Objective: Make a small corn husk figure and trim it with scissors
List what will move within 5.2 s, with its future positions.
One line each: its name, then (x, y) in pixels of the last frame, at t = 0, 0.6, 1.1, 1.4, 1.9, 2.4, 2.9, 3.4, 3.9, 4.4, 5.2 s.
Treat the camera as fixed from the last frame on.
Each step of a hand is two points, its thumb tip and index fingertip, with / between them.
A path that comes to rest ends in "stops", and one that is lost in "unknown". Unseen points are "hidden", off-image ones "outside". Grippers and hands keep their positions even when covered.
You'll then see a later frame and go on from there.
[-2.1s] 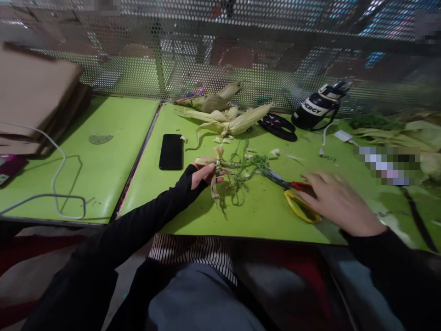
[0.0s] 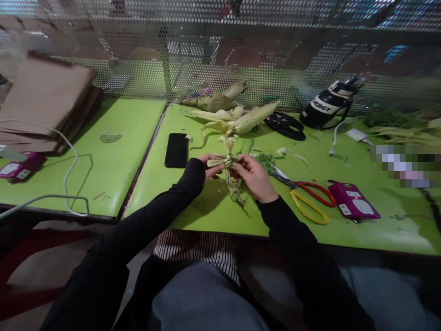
small corn husk figure: (229, 165) (226, 170) (222, 171) (220, 168) (218, 165) (220, 164) (222, 173) (224, 175) (224, 176) (222, 168) (223, 169)
scissors with red and yellow handles: (294, 186) (294, 186) (295, 188) (297, 186) (279, 193) (252, 203) (267, 186) (263, 192) (263, 194) (269, 205) hidden
left hand: (226, 166)/(219, 163) (226, 164)/(223, 165) (224, 160)/(222, 162) (221, 159)/(222, 158) (219, 153)/(216, 155) (221, 157)/(212, 156) (228, 167)/(223, 164) (232, 172)/(228, 170) (232, 176)/(227, 173) (224, 161)/(220, 156) (225, 167)/(220, 156)
right hand: (229, 164)/(229, 164) (225, 168)/(225, 170) (310, 204)/(304, 191) (316, 200)/(311, 194) unknown

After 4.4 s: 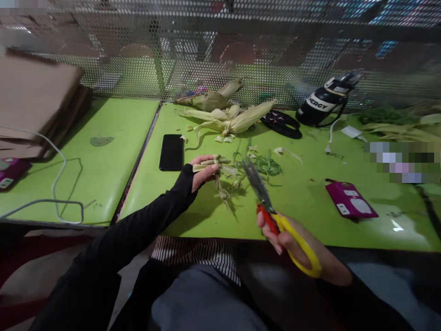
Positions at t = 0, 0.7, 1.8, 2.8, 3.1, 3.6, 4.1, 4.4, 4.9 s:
small corn husk figure: (218, 171) (219, 172) (228, 179) (219, 180) (223, 184) (223, 183) (217, 171) (220, 174) (221, 175)
scissors with red and yellow handles: (269, 210) hidden (277, 212) (269, 203) (267, 204) (269, 202) (258, 209) stops
left hand: (220, 164)/(216, 158) (222, 170)/(216, 159) (228, 180)/(224, 172) (224, 171)/(216, 166) (230, 182)/(225, 175) (229, 180)/(223, 174) (223, 169)/(211, 164) (224, 174)/(215, 168) (223, 177)/(216, 172)

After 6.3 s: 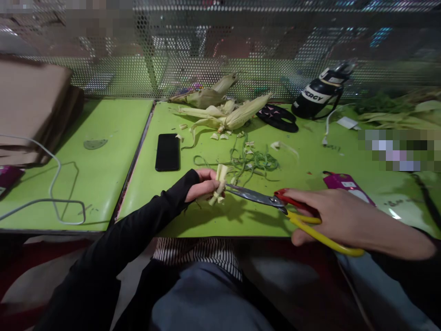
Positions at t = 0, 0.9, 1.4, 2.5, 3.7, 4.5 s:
small corn husk figure: (220, 187) (222, 189) (214, 173) (212, 167) (216, 172) (223, 163)
scissors with red and yellow handles: hidden (276, 209) (277, 179) (251, 203) (271, 187) (286, 173)
left hand: (227, 183)/(217, 188) (228, 186)/(223, 193) (216, 167)/(211, 167) (213, 162)/(204, 159) (216, 164)/(208, 163) (220, 153)/(208, 158)

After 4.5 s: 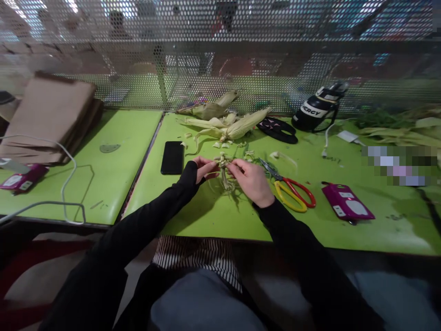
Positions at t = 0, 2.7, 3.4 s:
left hand: (220, 160)/(209, 164) (222, 170)/(222, 172) (221, 161)/(221, 163)
right hand: (226, 164)/(228, 174) (223, 157)/(220, 159) (218, 162)/(222, 161)

